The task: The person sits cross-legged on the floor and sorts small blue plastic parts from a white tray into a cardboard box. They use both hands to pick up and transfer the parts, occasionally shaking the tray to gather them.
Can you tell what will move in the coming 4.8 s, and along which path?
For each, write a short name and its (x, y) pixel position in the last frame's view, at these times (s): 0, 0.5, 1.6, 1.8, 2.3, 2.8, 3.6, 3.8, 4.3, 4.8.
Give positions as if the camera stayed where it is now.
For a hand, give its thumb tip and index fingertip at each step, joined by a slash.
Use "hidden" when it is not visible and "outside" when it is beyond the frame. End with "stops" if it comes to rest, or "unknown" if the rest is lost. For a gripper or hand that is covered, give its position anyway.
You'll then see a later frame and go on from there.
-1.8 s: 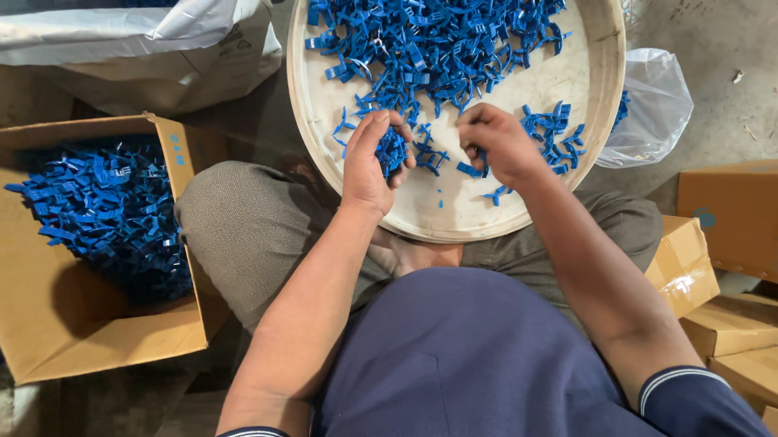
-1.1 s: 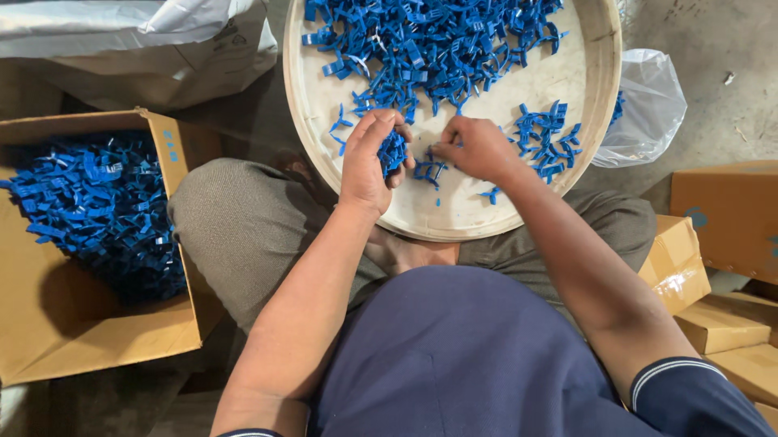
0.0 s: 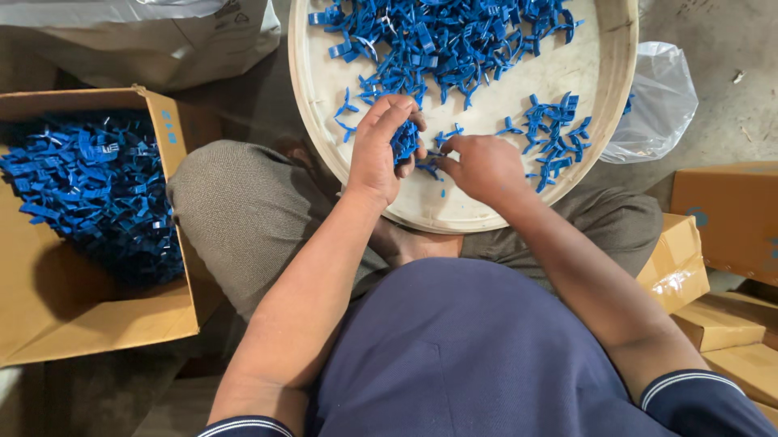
first handful of small blue plastic parts: (405, 142) (403, 138) (407, 141) (403, 140) (403, 143) (405, 147) (387, 175) (426, 167) outside hidden
left hand: (402, 101)/(409, 110) (404, 101)/(411, 107) (400, 100)/(412, 110) (398, 100)/(411, 109) (394, 106)/(409, 114) (398, 116)/(419, 123) (411, 134)/(430, 133) (415, 134)/(434, 135) outside (422, 162)/(418, 128)
right hand: (440, 164)/(447, 155) (451, 188)/(452, 181) (464, 132)/(466, 131) (482, 120)/(481, 125) (439, 151)/(456, 142) (460, 131)/(478, 133) (380, 188)/(383, 138) (430, 165)/(433, 111) (505, 157)/(500, 149) (414, 201)/(407, 169)

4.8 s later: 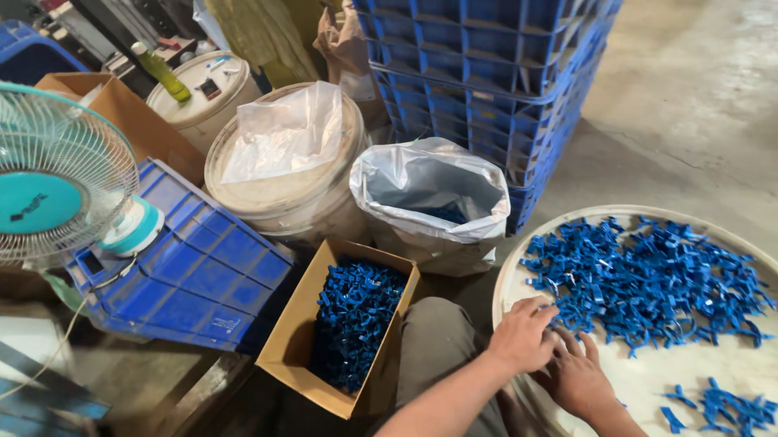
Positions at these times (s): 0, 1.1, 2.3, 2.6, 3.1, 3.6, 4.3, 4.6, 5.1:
left hand: (550, 334)/(550, 307) (529, 341)/(533, 334) (527, 357)/(524, 326) (563, 401)/(571, 365) (576, 412)/(587, 361) (538, 368)/(561, 359) (515, 361)/(524, 346) (520, 357)/(531, 345) (525, 350)/(524, 345)
right hand: (541, 375)/(540, 346) (630, 347)/(637, 348) outside outside (768, 405)/(775, 402) (739, 393)/(749, 394) (549, 380)/(550, 344) (548, 377)/(548, 346) (540, 381)/(549, 359)

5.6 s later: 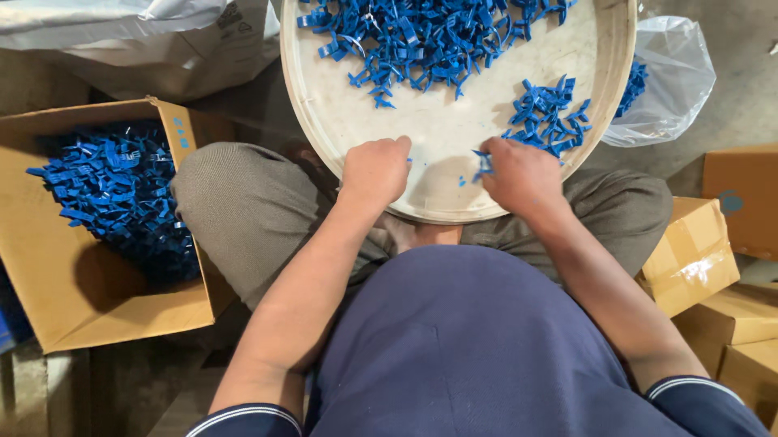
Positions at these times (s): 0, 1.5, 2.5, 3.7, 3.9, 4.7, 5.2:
second handful of small blue plastic parts: hidden hidden (389, 123) (406, 147) (408, 150) (399, 141) (394, 137)
left hand: (406, 168)/(397, 158) (388, 156)/(389, 156) (383, 119)/(396, 111) (435, 148)/(427, 151) (418, 126)/(418, 135) (405, 103)/(407, 113) (391, 95)/(404, 109)
right hand: (480, 175)/(482, 149) (456, 136)/(445, 114) (477, 138)/(469, 110) (438, 169)/(453, 158) (448, 172)/(460, 151) (436, 110)/(451, 100) (438, 117)/(440, 101)

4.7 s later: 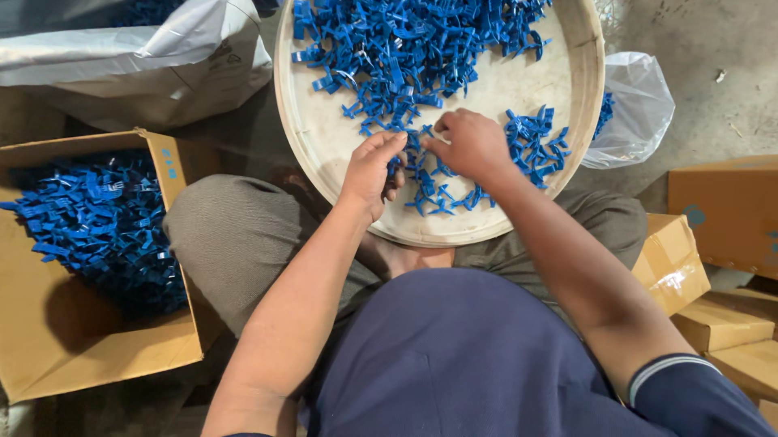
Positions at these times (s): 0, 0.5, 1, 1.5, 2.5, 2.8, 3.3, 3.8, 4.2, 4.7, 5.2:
left hand: (400, 134)/(400, 143) (386, 125)/(398, 139) (399, 129)/(411, 145) (407, 139)/(415, 148) (427, 147)/(420, 152) (393, 128)/(392, 135) (396, 128)/(403, 131) (402, 129)/(402, 144) (407, 131)/(410, 144) (390, 122)/(389, 138) (399, 129)/(396, 144)
right hand: (427, 140)/(441, 131) (430, 147)/(431, 132) (433, 149)/(429, 136) (427, 171)/(426, 140) (439, 173)/(454, 168) (486, 149)/(495, 130) (446, 151)/(448, 134) (446, 196)/(448, 188) (450, 197)/(455, 186) (439, 177)/(441, 166) (423, 176)/(432, 170)

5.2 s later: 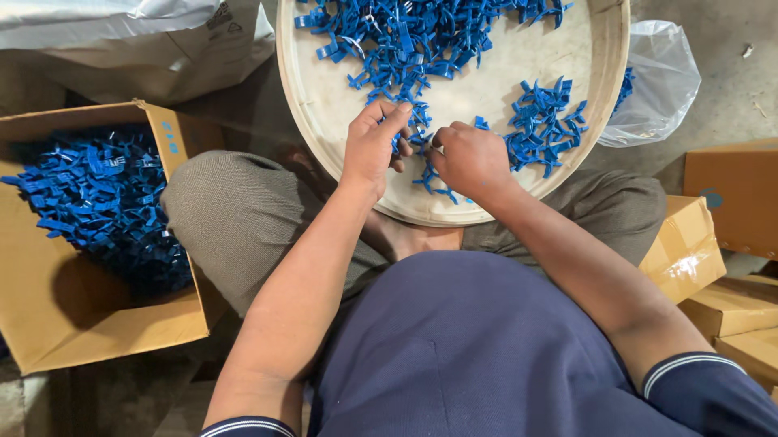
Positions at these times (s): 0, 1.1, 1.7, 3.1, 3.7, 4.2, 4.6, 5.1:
second handful of small blue plastic parts: (396, 144) (385, 135) (366, 130) (412, 164) (373, 144) (373, 145) (360, 140) (348, 136)
left hand: (405, 106)/(403, 122) (384, 94)/(386, 105) (356, 86)/(360, 89) (439, 159)/(431, 152) (353, 103)/(378, 115) (352, 106)/(374, 110) (339, 99)/(357, 108) (337, 97)/(346, 106)
right hand: (430, 156)/(440, 150) (456, 194)/(457, 182) (428, 148)/(425, 115) (477, 153)/(474, 140) (412, 138)/(404, 130) (492, 119)/(494, 101) (452, 187)/(445, 178) (396, 156)/(386, 137)

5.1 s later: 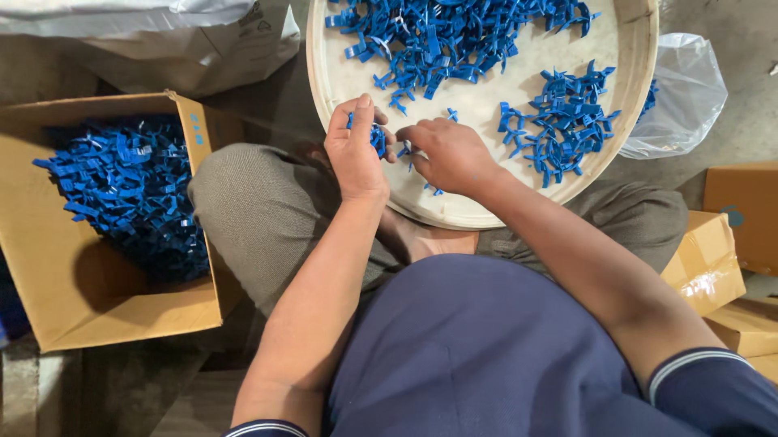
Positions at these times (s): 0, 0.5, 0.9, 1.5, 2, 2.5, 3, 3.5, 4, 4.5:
second handful of small blue plastic parts: (372, 136) (376, 134) (365, 134) (361, 135) (372, 132) (374, 133) (382, 135) (401, 151) stops
left hand: (364, 97)/(372, 106) (366, 97)/(372, 106) (355, 100)/(362, 109) (348, 100)/(356, 108) (363, 96)/(367, 103) (372, 97)/(375, 104) (382, 100)/(384, 107) (405, 112)/(408, 120) (390, 107)/(425, 119) (392, 116)/(411, 106)
right hand: (417, 158)/(408, 139) (462, 137)/(456, 121) (406, 142)/(400, 116) (387, 139)/(372, 99) (448, 164)/(435, 147) (460, 129)/(465, 126) (423, 192)/(414, 169) (442, 153)/(441, 147) (421, 130)/(415, 122) (451, 170)/(457, 159)

